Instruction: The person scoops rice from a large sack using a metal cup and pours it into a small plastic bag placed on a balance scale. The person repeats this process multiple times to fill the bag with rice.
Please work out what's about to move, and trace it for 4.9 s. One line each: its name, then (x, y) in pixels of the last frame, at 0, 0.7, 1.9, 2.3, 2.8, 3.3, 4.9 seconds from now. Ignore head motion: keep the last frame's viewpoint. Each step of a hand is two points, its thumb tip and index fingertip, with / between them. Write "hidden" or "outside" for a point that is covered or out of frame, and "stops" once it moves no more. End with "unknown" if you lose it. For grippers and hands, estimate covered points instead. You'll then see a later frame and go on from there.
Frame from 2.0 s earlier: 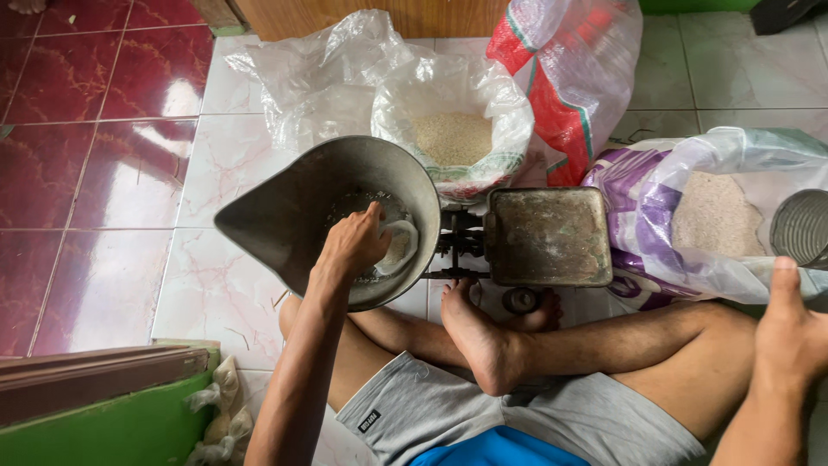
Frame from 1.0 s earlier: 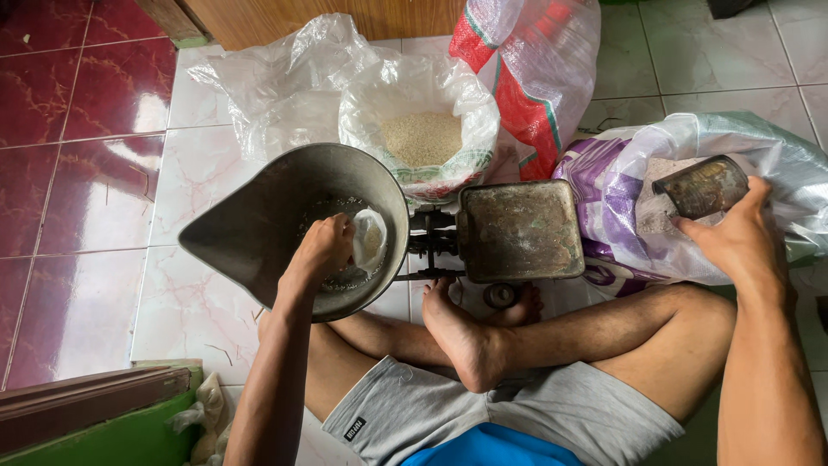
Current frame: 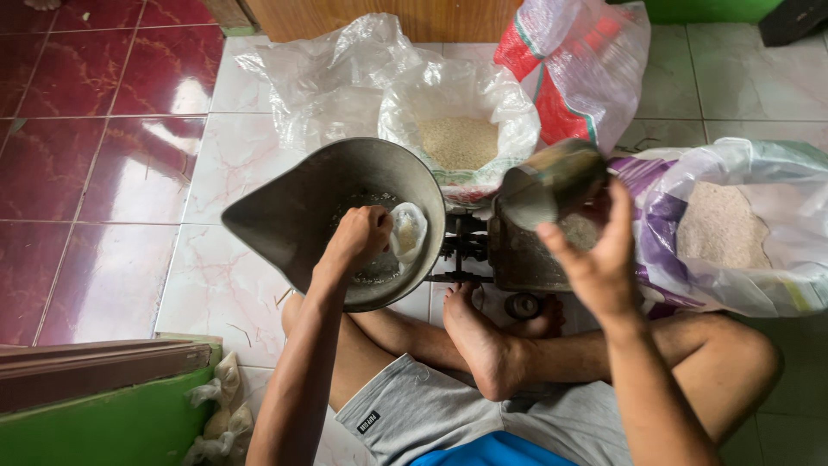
rusty metal cup: (554, 183) (404, 205) (734, 215) (771, 230) (785, 218) (519, 183) (777, 226)
small clear plastic bag: (406, 234) (385, 241) (404, 237) (404, 240) (403, 237) (407, 232) (406, 242)
left hand: (389, 222)/(387, 237) (389, 227)/(387, 239) (388, 222)/(381, 245) (387, 226)/(378, 250) (384, 224)/(378, 247) (386, 222)/(384, 237) (382, 243)/(380, 244)
right hand: (536, 228)/(600, 170) (412, 246)/(430, 186) (698, 239)/(778, 221) (746, 252)/outside (776, 238)/(807, 229) (507, 227)/(565, 162) (754, 246)/(798, 242)

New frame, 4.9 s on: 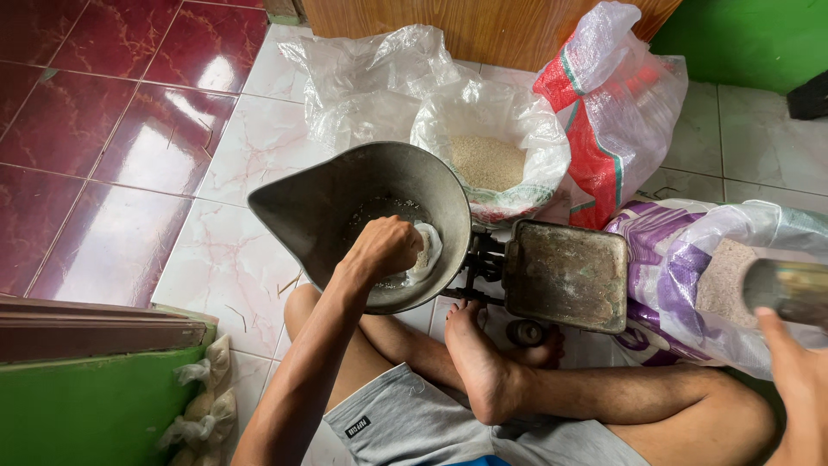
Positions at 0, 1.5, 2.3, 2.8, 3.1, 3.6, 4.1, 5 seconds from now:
rusty metal cup: (789, 291) (604, 220) (427, 218) (618, 226) (760, 284) (725, 270) (773, 287) (796, 278)
right hand: (764, 308)/(808, 310) (598, 257)/(636, 210) (427, 260)/(451, 197) (601, 271)/(659, 231) (730, 306)/(811, 302) (687, 288)/(752, 279) (740, 320)/outside (795, 305)/outside

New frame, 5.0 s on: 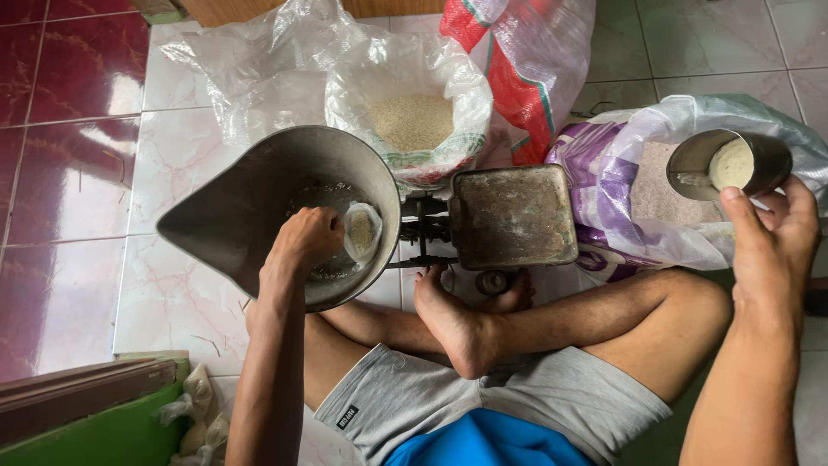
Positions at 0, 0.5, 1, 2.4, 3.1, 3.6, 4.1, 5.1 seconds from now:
rusty metal cup: (730, 164) (452, 170) (354, 194) (654, 186) (715, 181) (595, 146) (360, 181) (703, 178)
right hand: (731, 192)/(764, 167) (446, 227)/(503, 153) (376, 236)/(371, 169) (626, 212)/(667, 193) (688, 218)/(774, 185) (592, 193)/(633, 145) (369, 227)/(387, 155) (676, 203)/(752, 183)

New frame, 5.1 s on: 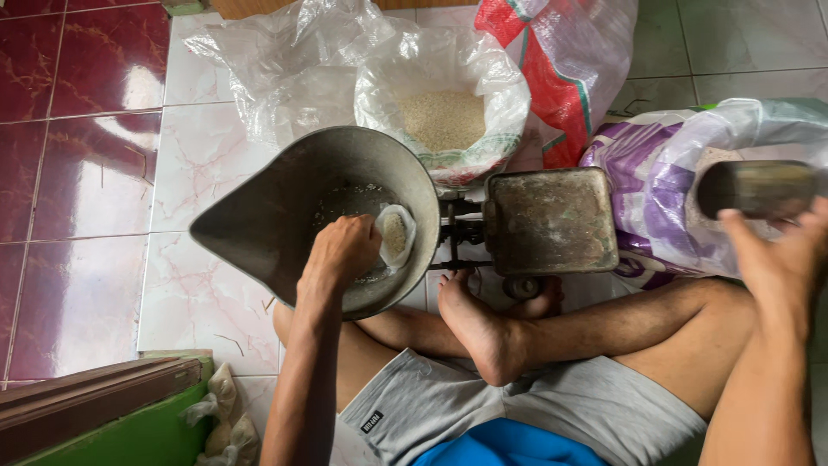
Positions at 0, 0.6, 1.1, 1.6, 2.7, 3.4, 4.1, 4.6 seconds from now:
rusty metal cup: (758, 189) (744, 177) (769, 192) (708, 170) (433, 185) (703, 189) (757, 190) (783, 176)
right hand: (726, 215)/(813, 195) (717, 211)/(803, 173) (746, 230)/outside (707, 213)/(757, 154) (445, 235)/(477, 162) (669, 218)/(728, 193) (729, 231)/(821, 192) (794, 208)/(821, 178)

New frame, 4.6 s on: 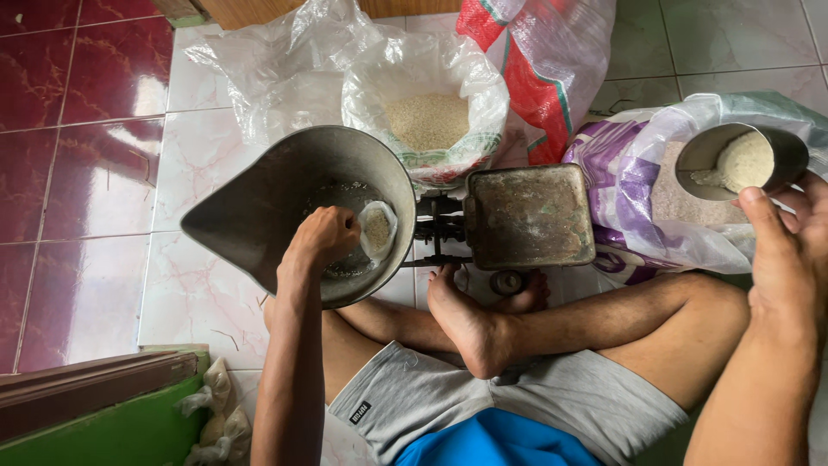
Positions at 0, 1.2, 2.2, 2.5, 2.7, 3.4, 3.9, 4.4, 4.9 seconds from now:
rusty metal cup: (741, 162) (382, 184) (674, 177) (726, 180) (753, 178) (430, 174) (374, 190) (503, 169) (750, 209)
left hand: (348, 227)/(339, 241) (356, 225)/(350, 236) (361, 223)/(345, 243) (362, 226)/(343, 244) (361, 226)/(344, 243) (361, 224)/(349, 237) (355, 219)/(349, 235) (359, 228)/(353, 240) (362, 238)/(348, 250)
right hand: (750, 192)/(778, 164) (396, 230)/(410, 157) (643, 206)/(682, 180) (716, 206)/(752, 191) (755, 200)/(777, 194) (434, 231)/(479, 156) (392, 230)/(395, 164) (488, 227)/(564, 169) (734, 239)/(790, 235)

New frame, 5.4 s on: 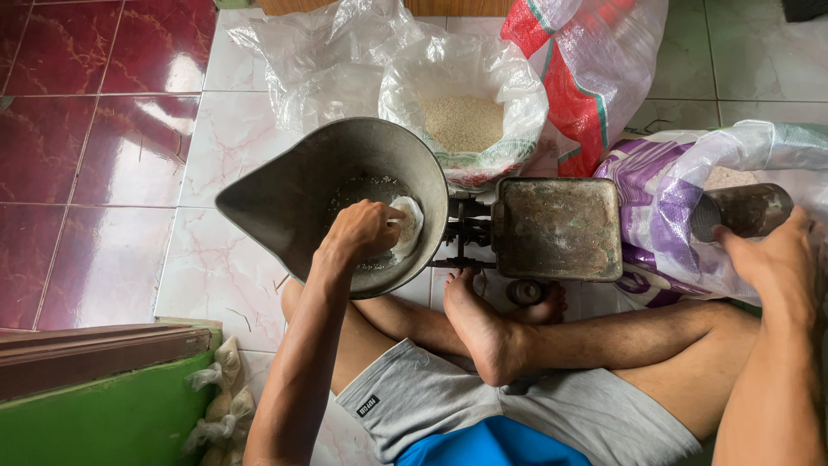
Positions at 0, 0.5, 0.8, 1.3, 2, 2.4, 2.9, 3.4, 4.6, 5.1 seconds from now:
rusty metal cup: (743, 212) (758, 204) (782, 211) (792, 193) (442, 173) (405, 189) (722, 162) (747, 215) (776, 218) (753, 197)
left hand: (386, 231)/(407, 219) (382, 198)/(372, 201) (394, 212)/(380, 229) (390, 223)/(375, 235) (388, 222)/(382, 230) (389, 224)/(376, 230) (389, 225)/(382, 226) (397, 233)/(406, 228) (383, 215)/(372, 224) (383, 216)/(370, 229)
right hand: (716, 230)/(789, 214) (722, 227)/(819, 206) (750, 240)/outside (791, 218)/(823, 210) (444, 224)/(488, 152) (415, 230)/(427, 164) (678, 219)/(803, 184) (720, 243)/(809, 214) (748, 257)/outside (749, 231)/(786, 196)

